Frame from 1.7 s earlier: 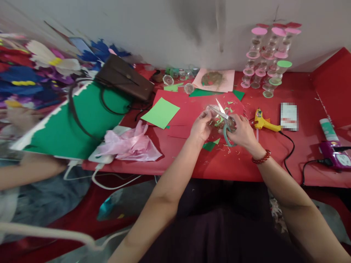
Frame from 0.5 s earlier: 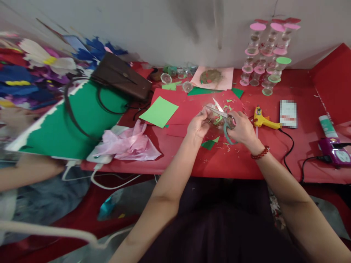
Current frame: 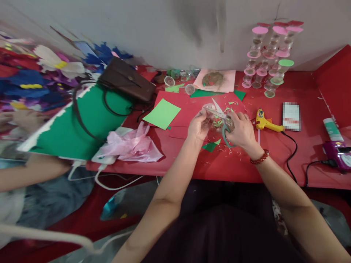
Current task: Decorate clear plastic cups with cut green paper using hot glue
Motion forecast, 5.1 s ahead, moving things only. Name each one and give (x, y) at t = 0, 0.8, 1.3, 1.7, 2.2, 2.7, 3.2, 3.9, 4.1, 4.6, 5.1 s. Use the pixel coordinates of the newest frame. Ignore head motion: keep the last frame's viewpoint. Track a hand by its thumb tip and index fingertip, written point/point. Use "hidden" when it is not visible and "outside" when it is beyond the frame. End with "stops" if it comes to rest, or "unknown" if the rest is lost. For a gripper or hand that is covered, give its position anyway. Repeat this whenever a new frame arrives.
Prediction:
right hand: (220, 127)/(226, 118) (219, 129)/(223, 123) (222, 129)/(227, 119) (220, 128)/(225, 128) (222, 129)/(227, 123) (221, 129)/(226, 131) (222, 130)/(226, 124) (225, 131)/(229, 122) (225, 130)/(227, 124) (225, 129)/(228, 122) (222, 129)/(225, 127)

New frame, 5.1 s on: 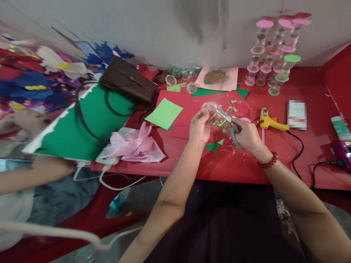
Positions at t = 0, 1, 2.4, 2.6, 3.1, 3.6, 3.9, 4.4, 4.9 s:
clear plastic cup: (210, 112) (209, 113) (206, 110) (211, 113) (228, 120) (237, 122) stops
left hand: (209, 106)/(208, 111) (208, 107)/(207, 110) (205, 107)/(203, 108) (211, 108)/(208, 111) (223, 114)/(221, 113) (240, 118)/(236, 116) (236, 118)/(235, 116) (237, 120)/(235, 118) (234, 123)/(234, 122)
right hand: (225, 128)/(228, 127) (227, 129)/(229, 126) (233, 126)/(235, 123) (233, 128)/(237, 119) (224, 128)/(225, 111) (233, 124)/(228, 115) (232, 125)/(227, 115) stops

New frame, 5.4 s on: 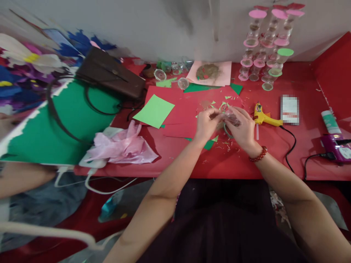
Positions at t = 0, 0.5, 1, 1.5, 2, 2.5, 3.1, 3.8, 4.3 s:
clear plastic cup: (230, 118) (230, 117) (232, 116) (235, 113) (231, 113) (231, 117) (227, 120) (233, 116) (232, 118)
left hand: (225, 115)/(223, 118) (224, 115)/(221, 117) (218, 116)/(220, 118) (216, 112)/(217, 112) (216, 110)/(220, 108) (229, 116)/(229, 115) (224, 122)/(221, 127) (225, 116)/(228, 116) (223, 118)/(225, 120)
right hand: (227, 119)/(225, 108) (224, 121)/(224, 111) (223, 122)/(224, 111) (226, 117)/(229, 104) (224, 119)/(226, 107) (224, 119)/(222, 111) (226, 123)/(217, 114) (229, 119)/(227, 107) (233, 120)/(225, 110)

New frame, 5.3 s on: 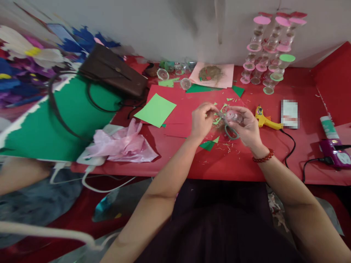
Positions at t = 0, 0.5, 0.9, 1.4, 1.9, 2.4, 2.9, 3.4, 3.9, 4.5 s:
clear plastic cup: (233, 117) (230, 116) (231, 118) (228, 122) (235, 116) (235, 118) (234, 116) stops
left hand: (211, 112)/(217, 113) (223, 110)/(228, 110) (226, 117)/(229, 119) (225, 121)/(229, 123) (226, 117)/(229, 112) (223, 117)/(226, 121) (224, 114)/(224, 116) (222, 117)/(226, 121) (218, 112)/(221, 111) (227, 119)/(230, 114)
right hand: (227, 122)/(229, 109) (226, 122)/(228, 110) (229, 124)/(224, 113) (229, 127)/(218, 117) (231, 120)/(230, 108) (228, 121)/(229, 109) (229, 120)/(230, 108) (229, 122)/(227, 110) (227, 121)/(228, 109) (228, 122)/(225, 112)

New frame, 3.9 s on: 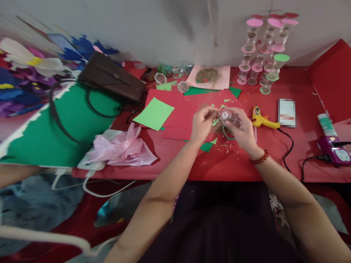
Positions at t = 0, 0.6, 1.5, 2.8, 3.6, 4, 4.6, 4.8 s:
clear plastic cup: (229, 117) (229, 118) (228, 117) (227, 119) (221, 112) (235, 113) (211, 107) (213, 109)
left hand: (215, 113)/(218, 112) (224, 120)/(227, 115) (223, 120)/(228, 114) (223, 116)/(220, 122) (219, 112)/(216, 106) (220, 119)/(227, 112) (217, 106)/(214, 103) (210, 104)/(212, 104)
right hand: (224, 122)/(224, 110) (225, 123)/(222, 113) (225, 122)/(223, 112) (222, 124)/(220, 112) (234, 113)/(230, 111) (228, 119)/(230, 107) (240, 110)/(239, 117) (261, 108)/(262, 94)

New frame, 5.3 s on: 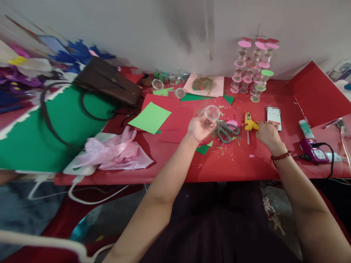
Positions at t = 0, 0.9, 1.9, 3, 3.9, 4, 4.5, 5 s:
yellow hot glue gun: (251, 123) (240, 106) (238, 108) (234, 119) stops
left hand: (209, 112)/(212, 106) (208, 109)/(206, 113) (201, 111)/(205, 109) (206, 110)/(206, 109) (205, 109)/(206, 110) (205, 110)/(206, 110) (203, 110)/(207, 110) (202, 109)/(208, 110)
right hand: (260, 131)/(258, 125) (238, 109)/(236, 115) (237, 116)/(232, 124) (231, 120)/(224, 126) (229, 120)/(226, 128) (227, 120)/(226, 128) (229, 120)/(227, 128) (230, 119)/(229, 129)

